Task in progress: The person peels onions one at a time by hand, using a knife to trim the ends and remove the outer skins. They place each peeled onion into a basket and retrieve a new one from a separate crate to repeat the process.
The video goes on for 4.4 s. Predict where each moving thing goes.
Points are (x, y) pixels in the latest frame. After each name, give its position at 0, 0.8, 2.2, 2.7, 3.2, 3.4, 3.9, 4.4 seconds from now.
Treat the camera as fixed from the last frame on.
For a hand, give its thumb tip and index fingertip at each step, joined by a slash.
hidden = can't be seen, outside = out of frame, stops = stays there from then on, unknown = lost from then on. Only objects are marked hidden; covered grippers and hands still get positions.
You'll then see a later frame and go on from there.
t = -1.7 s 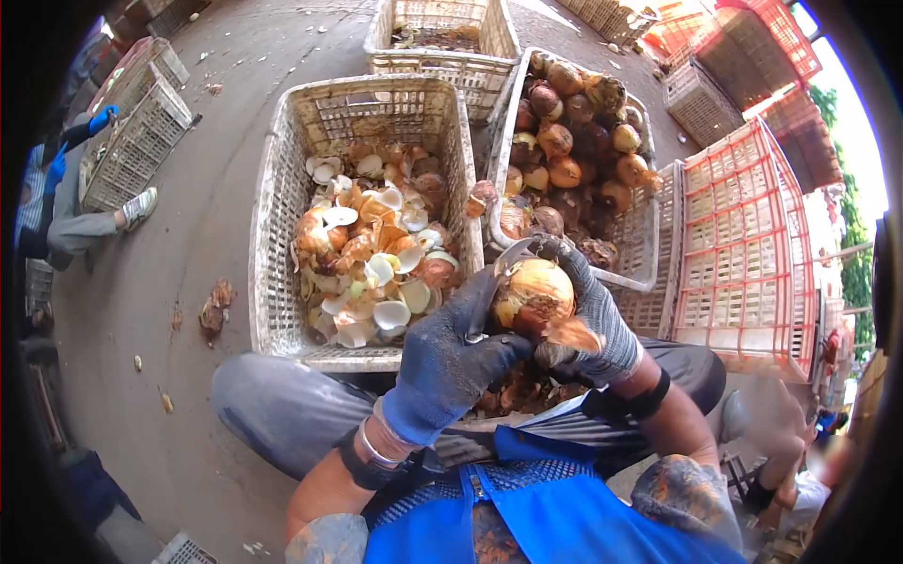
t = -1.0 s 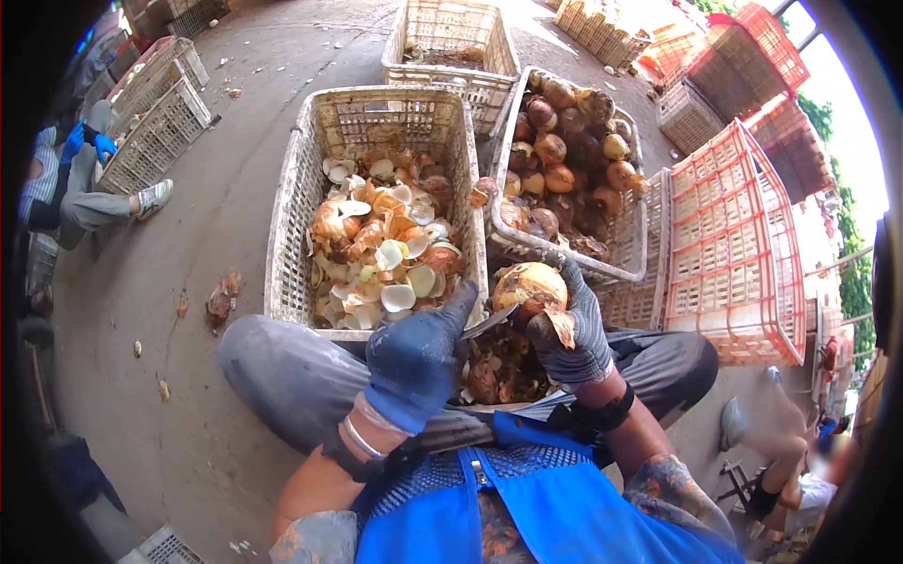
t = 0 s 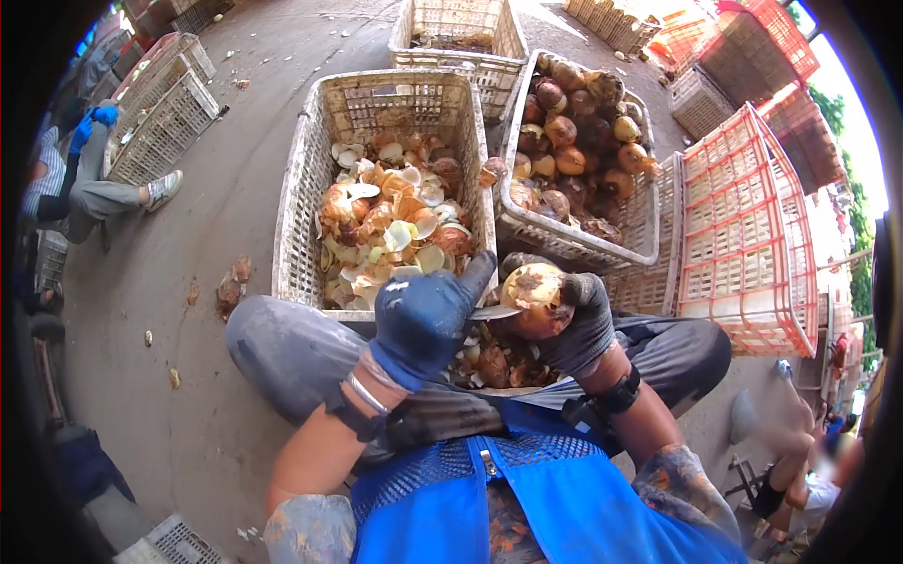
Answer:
small curved knife: (491, 313) (471, 252) hidden (493, 262) (482, 317) (477, 312) (426, 252) (500, 271)
yellow onion: (535, 298) (490, 262) (529, 285) (522, 287) (522, 300) (513, 309) (515, 291) (528, 296)
left hand: (466, 300)/(489, 258) (471, 296)/(460, 242) (431, 294)/(428, 251) (482, 308)/(484, 260) (439, 316)/(464, 274) (434, 296)/(463, 256) (440, 293)/(446, 268) (482, 314)/(487, 275)
right hand: (547, 294)/(515, 260) (515, 285)/(497, 253) (515, 298)/(530, 250) (494, 330)/(536, 240) (499, 337)/(522, 258) (501, 335)/(501, 272) (504, 322)/(515, 258) (508, 330)/(535, 252)

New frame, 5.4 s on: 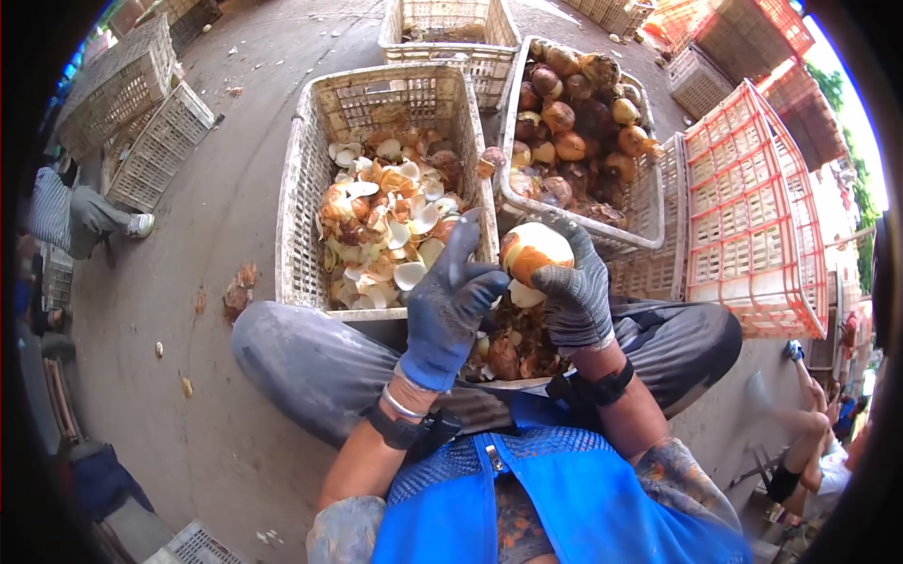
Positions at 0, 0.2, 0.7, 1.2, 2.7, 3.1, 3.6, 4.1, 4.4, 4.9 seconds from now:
small curved knife: (470, 226) (429, 220) (446, 194) (503, 276) (452, 259) (434, 248) (443, 221) (473, 265) (403, 243) (414, 272)
yellow onion: (536, 257) (528, 272) (491, 306) (502, 293) (511, 287) (506, 293) (530, 288) (514, 277) (522, 287) hidden
left hand: (493, 266)/(467, 224) (474, 253)/(473, 227) (449, 234)/(444, 219) (488, 290)/(481, 241) (453, 286)/(454, 252) (470, 286)/(468, 262) (452, 252)/(444, 204) (458, 293)/(458, 250) (411, 278)/(401, 249) (415, 317)/(412, 274)
right hand: (541, 268)/(539, 219) (532, 279)/(523, 229) (488, 321)/(496, 244) (495, 313)/(489, 248) (496, 309)/(514, 237) (496, 318)/(507, 243) (555, 277)/(519, 250) (499, 306)/(518, 230) (520, 317)/(531, 212) (752, 189)/(770, 165)

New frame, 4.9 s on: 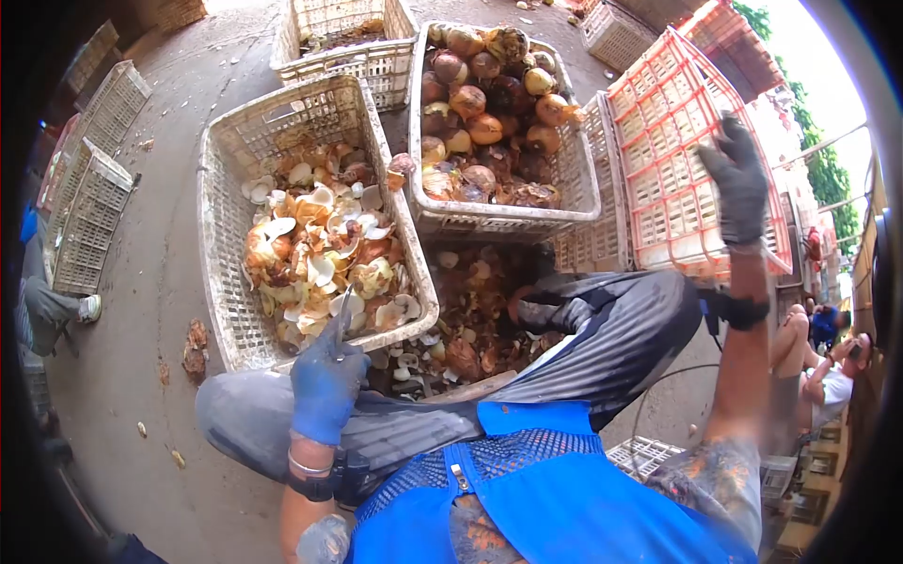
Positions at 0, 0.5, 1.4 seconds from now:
small curved knife: (344, 310) (332, 311) (391, 211)
brown onion with flaky skin: (533, 196) (519, 200) (479, 167)
left hand: (357, 356)/(343, 312) (353, 348)/(339, 314) (424, 279)/(386, 230)
right hand: (692, 149)/(709, 119) (527, 205)/(539, 196) (493, 178)/(471, 152)

